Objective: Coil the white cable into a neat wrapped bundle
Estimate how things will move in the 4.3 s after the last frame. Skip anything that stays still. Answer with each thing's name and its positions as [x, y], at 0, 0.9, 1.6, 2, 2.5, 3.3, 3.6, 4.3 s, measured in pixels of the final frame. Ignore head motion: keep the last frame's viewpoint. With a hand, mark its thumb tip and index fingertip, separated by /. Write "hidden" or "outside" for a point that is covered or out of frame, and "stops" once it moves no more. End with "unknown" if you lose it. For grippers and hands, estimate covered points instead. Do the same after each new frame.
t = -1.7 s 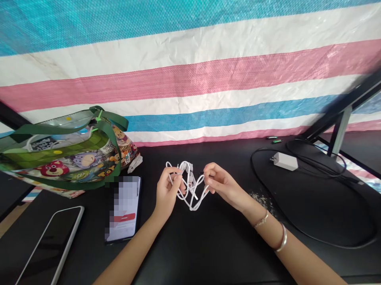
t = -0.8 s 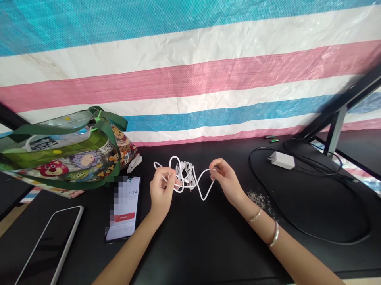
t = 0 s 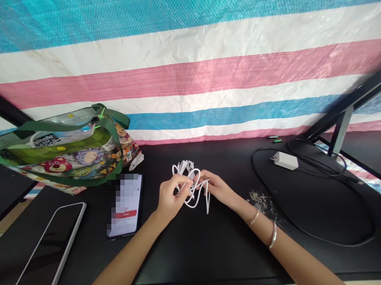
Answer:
loose white charging cable: [193, 188] [196, 194] stops
left hand: [188, 182]/[192, 187] [192, 185]/[198, 190] [195, 187]/[201, 193] [192, 186]/[198, 189] [191, 181]/[191, 181] [194, 185]/[191, 182] [197, 187]/[195, 191] [191, 180]/[192, 185]
right hand: [195, 181]/[195, 183] [194, 188]/[195, 192] [194, 190]/[194, 192] [194, 186]/[195, 191] [194, 187]/[194, 188] [194, 185]/[196, 174] [199, 183]/[197, 183] [203, 181]/[204, 188]

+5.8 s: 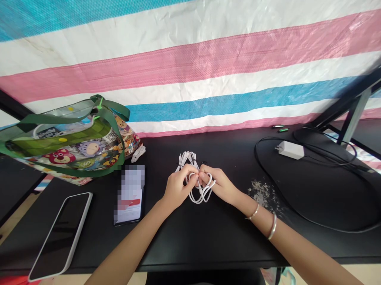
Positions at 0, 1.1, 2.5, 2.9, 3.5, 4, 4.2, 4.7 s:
loose white charging cable: [201, 187] [201, 188] [201, 188] [201, 189] [206, 185] [208, 183] [206, 184] [204, 187]
right hand: [199, 174]/[203, 185] [198, 174]/[203, 185] [198, 174]/[202, 183] [198, 174]/[202, 183] [211, 163]/[208, 176] [214, 159]/[212, 174] [209, 163]/[208, 177] [201, 172]/[205, 183]

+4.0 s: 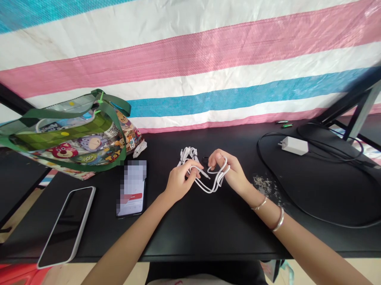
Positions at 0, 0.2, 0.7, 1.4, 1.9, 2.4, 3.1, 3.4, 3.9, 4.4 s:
right hand: [216, 153]/[213, 168] [211, 158]/[210, 171] [203, 166]/[207, 177] [202, 165]/[206, 177] [202, 166]/[206, 177] [201, 167]/[206, 177] [201, 166]/[206, 177] [200, 167]/[205, 178] [200, 167]/[204, 175] [201, 168]/[203, 170]

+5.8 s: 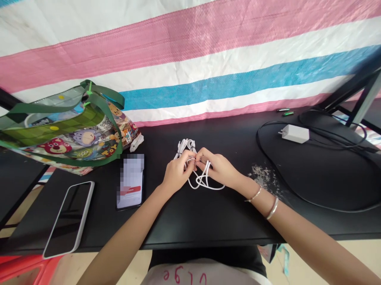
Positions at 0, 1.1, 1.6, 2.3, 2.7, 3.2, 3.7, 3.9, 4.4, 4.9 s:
loose white charging cable: [204, 176] [203, 177] [204, 175] [203, 175] [205, 174] [208, 173] [209, 182] [211, 183] [209, 176] [200, 167]
left hand: [192, 160]/[196, 159] [191, 159]/[197, 158] [192, 159]/[198, 161] [193, 161]/[200, 160] [197, 164]/[200, 161] [199, 166]/[203, 161] [217, 187]/[217, 180] [212, 190]/[212, 185] [216, 181]/[216, 167] [211, 167]/[209, 162]
right hand: [197, 163]/[198, 164] [196, 167]/[201, 166] [200, 160]/[209, 165] [199, 161]/[194, 158] [200, 161]/[206, 164] [208, 153]/[201, 162] [202, 160]/[197, 170] [203, 159]/[201, 170] [202, 155]/[198, 159] [199, 157]/[198, 152]

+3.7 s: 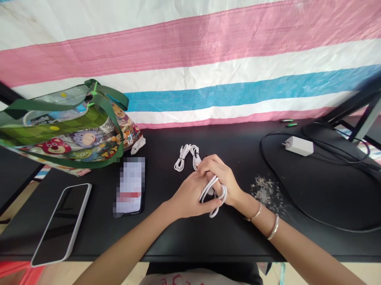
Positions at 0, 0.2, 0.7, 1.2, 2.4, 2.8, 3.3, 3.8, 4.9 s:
loose white charging cable: [214, 194] [215, 196] [213, 188] [204, 178] [199, 169] [202, 173] [203, 174] [202, 168] [205, 165]
left hand: [220, 200]/[220, 192] [215, 202]/[216, 197] [220, 193]/[220, 177] [217, 179]/[213, 172] [201, 164]/[200, 166] [213, 177]/[212, 169] [208, 181]/[216, 166] [192, 170]/[188, 172] [190, 162]/[190, 158]
right hand: [208, 173]/[201, 181] [210, 171]/[205, 181] [206, 165]/[202, 169] [203, 167]/[203, 162] [214, 158]/[216, 166] [211, 159]/[214, 161] [213, 156]/[217, 154] [234, 147]/[225, 153] [249, 132]/[240, 146]

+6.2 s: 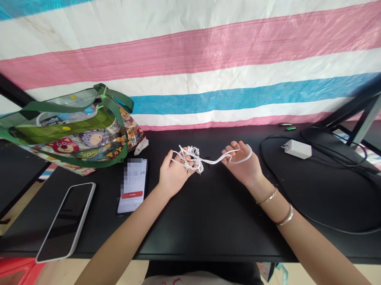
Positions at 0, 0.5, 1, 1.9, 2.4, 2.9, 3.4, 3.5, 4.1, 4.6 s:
loose white charging cable: [205, 161] [202, 160] [200, 161] [201, 167] [198, 174] [197, 174] [199, 179] stops
left hand: [173, 149]/[184, 151] [168, 149]/[182, 150] [168, 150]/[182, 150] [188, 155]/[193, 157] [196, 161]/[195, 163] [199, 163]/[197, 163] [204, 165]/[202, 171] [206, 168]/[207, 175] [201, 165]/[203, 177] [198, 164]/[203, 176]
right hand: [233, 139]/[235, 146] [228, 141]/[231, 147] [223, 143]/[226, 150] [220, 147]/[220, 155] [207, 162]/[208, 168] [205, 166]/[204, 172] [203, 170]/[202, 173] [203, 172]/[202, 175] [199, 162]/[202, 166] [198, 161]/[203, 166]

